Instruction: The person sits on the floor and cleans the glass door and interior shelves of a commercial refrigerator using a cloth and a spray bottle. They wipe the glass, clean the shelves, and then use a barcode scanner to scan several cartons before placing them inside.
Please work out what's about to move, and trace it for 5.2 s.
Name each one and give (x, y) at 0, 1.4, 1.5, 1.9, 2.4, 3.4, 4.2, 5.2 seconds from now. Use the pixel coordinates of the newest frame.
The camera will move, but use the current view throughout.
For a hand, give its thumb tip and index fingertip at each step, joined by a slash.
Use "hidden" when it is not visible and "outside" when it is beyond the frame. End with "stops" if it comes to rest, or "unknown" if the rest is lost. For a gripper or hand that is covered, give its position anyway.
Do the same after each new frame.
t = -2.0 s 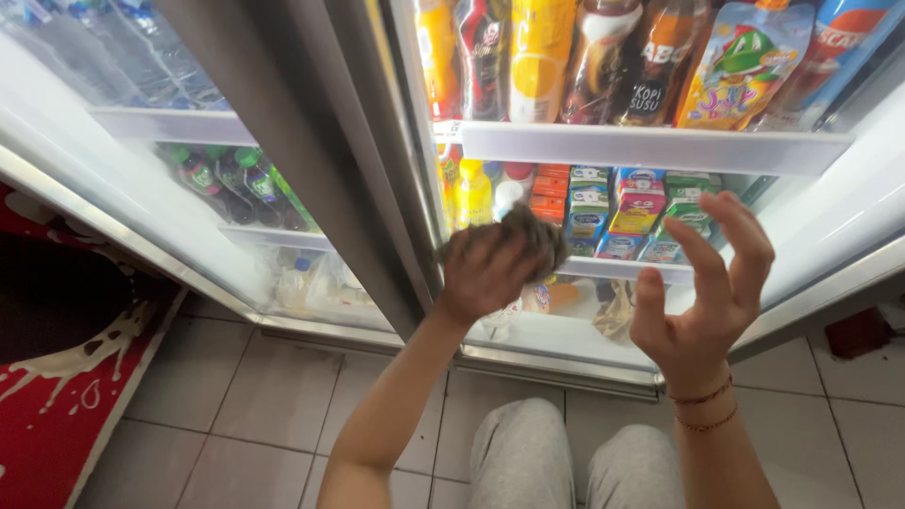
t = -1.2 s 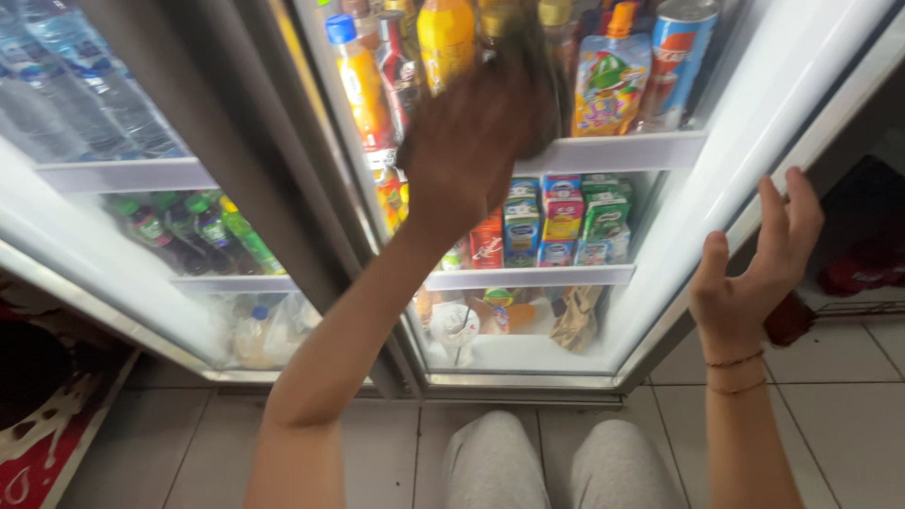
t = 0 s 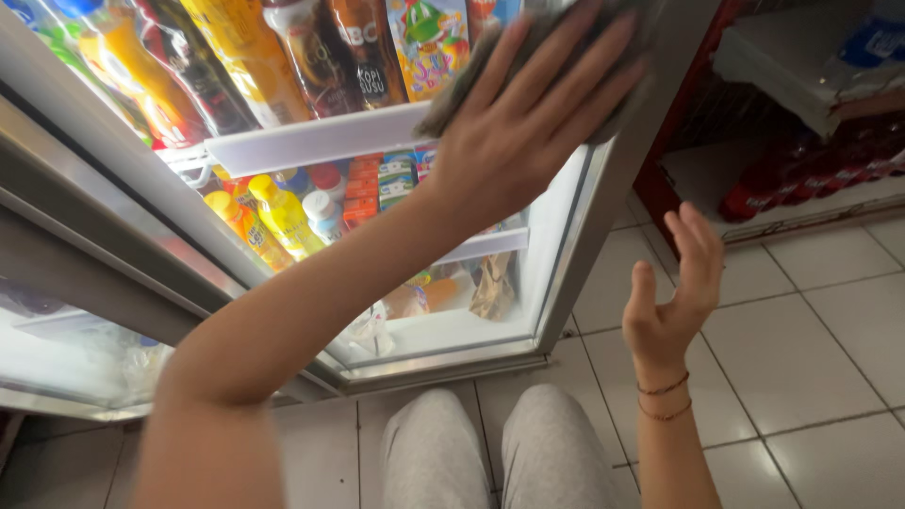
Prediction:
grey-green checked cloth: (523, 64) (215, 215) (262, 255) (369, 395) (432, 316) (541, 292) (527, 350) outside
left hand: (553, 137)/(590, 97) (236, 243)/(242, 219) (289, 277)/(287, 258) (377, 408)/(399, 390) (460, 331)/(470, 310) (549, 315)/(572, 291) (547, 383)/(563, 376) outside
right hand: (644, 256)/(668, 217) (379, 300)/(368, 273) (377, 300)/(364, 275) (428, 341)/(420, 319) (502, 356)/(497, 333) (600, 345)/(598, 326) (600, 324)/(599, 303) outside

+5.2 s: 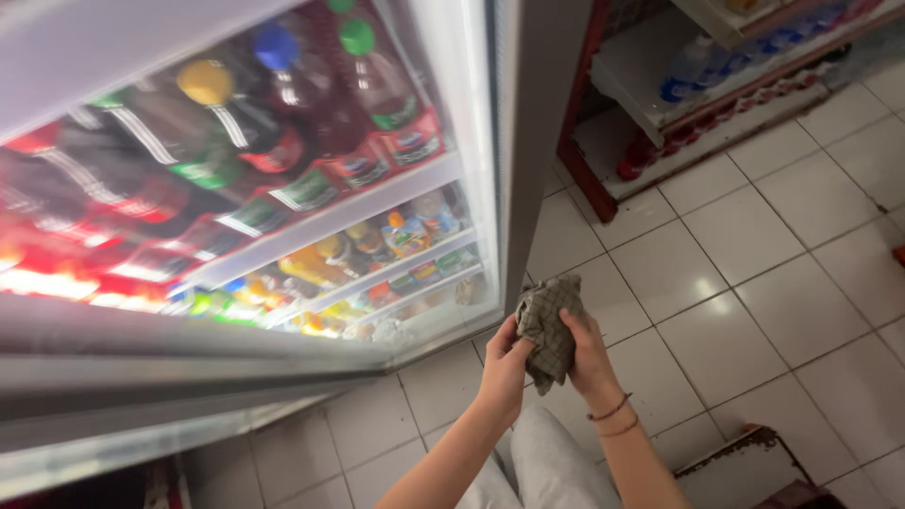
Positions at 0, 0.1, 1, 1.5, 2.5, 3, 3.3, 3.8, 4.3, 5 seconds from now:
grey-green checked cloth: (547, 328) (539, 340) outside outside outside outside outside outside outside outside
left hand: (533, 337)/(537, 311) (517, 351)/(513, 320) outside outside outside outside outside outside outside outside
right hand: (565, 308)/(545, 301) (544, 320)/(529, 311) outside outside outside outside outside outside outside outside

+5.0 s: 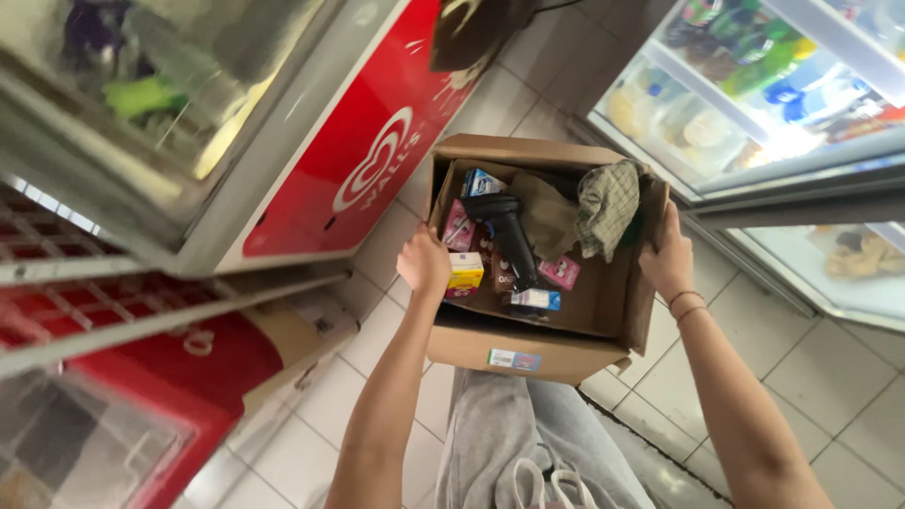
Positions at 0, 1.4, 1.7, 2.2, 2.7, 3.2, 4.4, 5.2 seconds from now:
grey-green checked cloth: (608, 206) (615, 295) (622, 301) (622, 315) (621, 320) (660, 327) (672, 342) (673, 316)
open cardboard box: (544, 259) (526, 296) (551, 297) (552, 293) (552, 297) (585, 304) (604, 298) (608, 270)
black barcode scanner: (505, 230) (549, 261) (558, 267) (566, 274) (566, 274) (598, 271) (641, 268) (673, 269)
green spray bottle: (632, 229) (651, 336) (664, 340) (663, 347) (659, 356) (682, 367) (694, 382) (745, 384)
left hand: (434, 228)/(430, 234) (506, 224)/(531, 174) (526, 206)/(516, 170) (522, 206)/(519, 187) (522, 206)/(519, 187) (558, 198)/(566, 183) (624, 188)/(640, 173) (796, 241)/(860, 224)
right hand: (649, 242)/(671, 197) (612, 339)/(655, 336) (622, 347)/(631, 344) (629, 365)/(632, 360) (627, 371)/(630, 369) (656, 380)/(659, 377) (653, 387)/(653, 392) outside

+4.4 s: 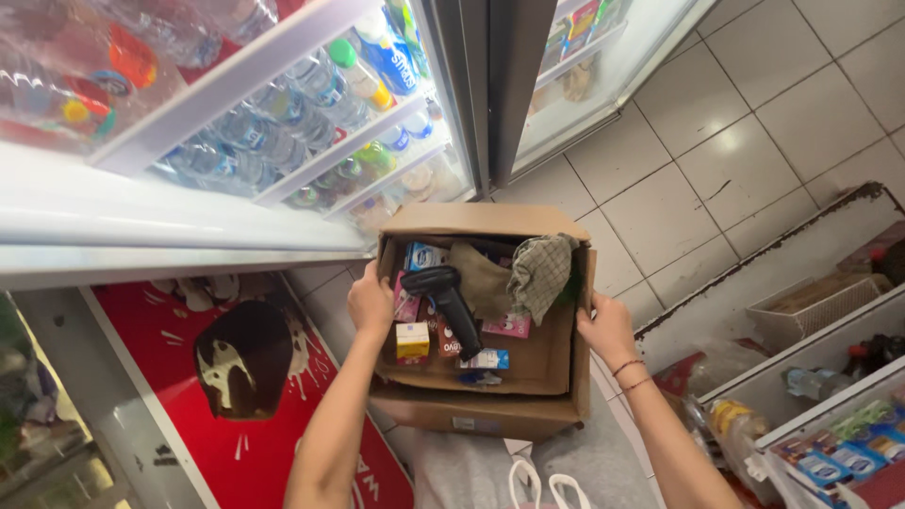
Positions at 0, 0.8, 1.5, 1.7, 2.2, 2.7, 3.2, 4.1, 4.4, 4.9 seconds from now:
grey-green checked cloth: (540, 276) (517, 266) (517, 266) (517, 266) (517, 266) (517, 266) (517, 266) (560, 272) (570, 284) (602, 272)
open cardboard box: (484, 318) (462, 301) (462, 301) (462, 301) (462, 301) (462, 301) (462, 301) (526, 321) (523, 331) (547, 325)
black barcode scanner: (447, 301) (438, 298) (438, 298) (438, 298) (438, 298) (438, 298) (438, 298) (492, 303) (493, 310) (518, 309)
green spray bottle: (568, 290) (549, 288) hidden hidden hidden hidden hidden (597, 279) (606, 294) hidden
glass refrigerator door: (601, 71) (601, 71) outside outside outside (847, 51) (881, 108) (773, 127) (771, 143) (751, 122)
left hand: (385, 277)/(377, 260) (435, 208)/(428, 167) (491, 79)/(497, 29) (501, 93)/(495, 40) (592, 180)/(608, 121) (717, 220)/(769, 158) (822, 255)/outside (424, 270)/(414, 262) (423, 269)/(419, 262) (441, 267)/(441, 257)
right hand: (579, 308)/(586, 306) (524, 132)/(545, 82) (501, 58)/(507, 50) (508, 76)/(514, 65) (597, 161)/(634, 147) (695, 191)/(751, 199) (675, 219)/(690, 209) (702, 191)/(712, 175) (681, 222)/(696, 198) (651, 232)/(661, 208)

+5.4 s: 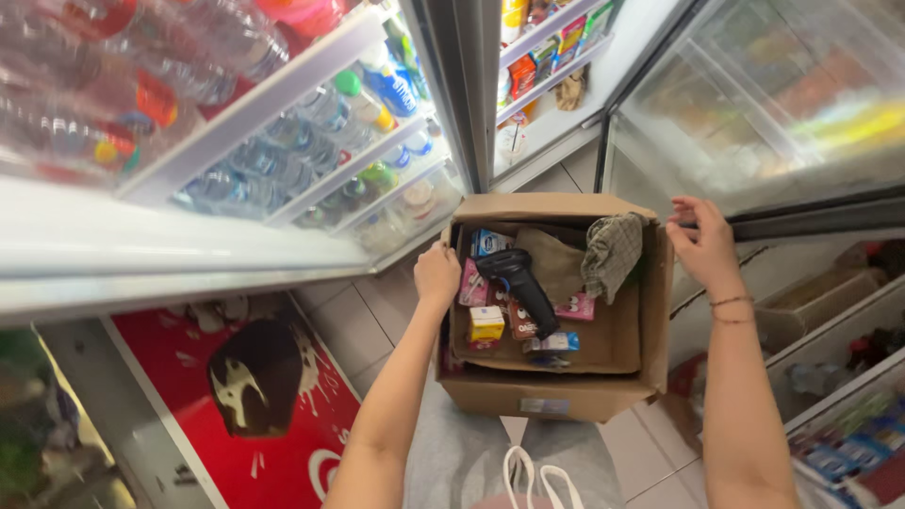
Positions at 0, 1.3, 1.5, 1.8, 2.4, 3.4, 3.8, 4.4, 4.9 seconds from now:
grey-green checked cloth: (611, 254) (653, 233) (660, 203) (653, 182) (647, 168) (664, 204) (669, 219) (672, 226) (674, 249)
open cardboard box: (552, 307) (599, 275) (604, 246) (600, 224) (589, 207) (606, 226) (617, 229) (616, 226) (624, 227)
black barcode scanner: (519, 283) (570, 242) (578, 216) (571, 189) (568, 172) (588, 186) (600, 191) (603, 188) (612, 192)
glass refrigerator door: (764, 127) (839, 98) (832, 86) (803, 92) (794, 89) (813, 100) (870, 118) (814, 128) (806, 128)
left hand: (452, 247)/(445, 242) (500, 208)/(497, 209) (507, 187)/(504, 185) (504, 157)/(499, 158) (502, 141)/(495, 145) (531, 143)/(528, 143) (547, 142)/(544, 138) (557, 130)/(552, 132) (576, 131)/(575, 131)
right hand: (673, 223)/(674, 202) (728, 199)/(757, 160) (734, 188)/(764, 151) (727, 190)/(745, 163) (727, 170)/(734, 153) (763, 196)/(766, 183) (768, 216)/(776, 202) (765, 211)/(771, 197) (762, 215)/(762, 203)

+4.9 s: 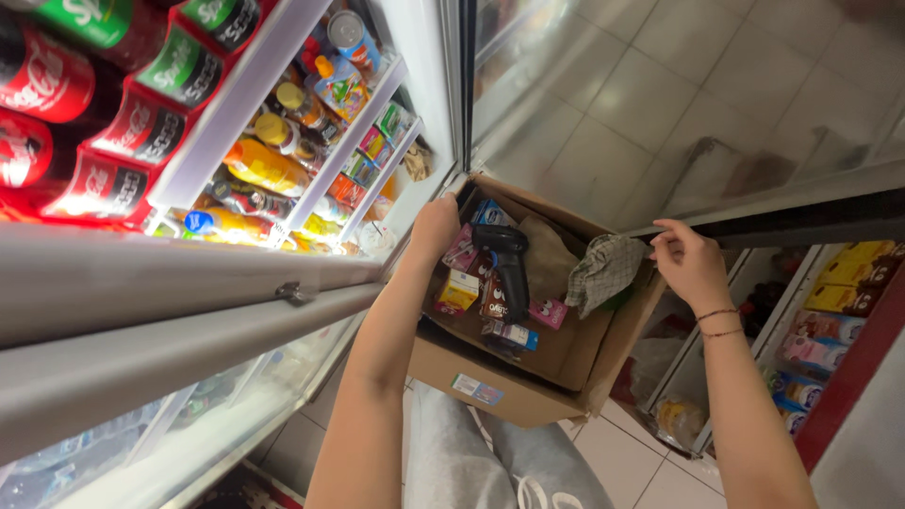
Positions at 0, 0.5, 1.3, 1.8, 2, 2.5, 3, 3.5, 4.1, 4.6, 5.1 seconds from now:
grey-green checked cloth: (605, 273) (612, 258) (611, 245) (611, 281) (609, 269) (596, 275) hidden hidden hidden hidden hidden
open cardboard box: (530, 300) (533, 288) (502, 236) stops
black barcode scanner: (506, 263) (515, 246) (495, 196) (495, 196) (495, 196) (495, 196) (495, 196) (495, 196) hidden hidden hidden
green spray bottle: hidden (627, 285) (580, 247) (583, 211) (578, 211) (593, 219) (563, 248) outside hidden hidden outside
glass refrigerator door: (672, 120) (681, 119) outside stops
left hand: (449, 208)/(449, 207) (458, 191)/(458, 188) (492, 250)/(495, 221) (564, 216)/(565, 192) (558, 221)/(568, 185) (566, 238)/(584, 182) (547, 202)/(532, 118) outside unknown
right hand: (660, 240)/(656, 225) (661, 231)/(659, 216) (612, 268)/(632, 256) (610, 303)/(632, 294) (608, 286)/(625, 278) (612, 284)/(630, 257) (610, 271)/(559, 205) (440, 73)/outside unknown

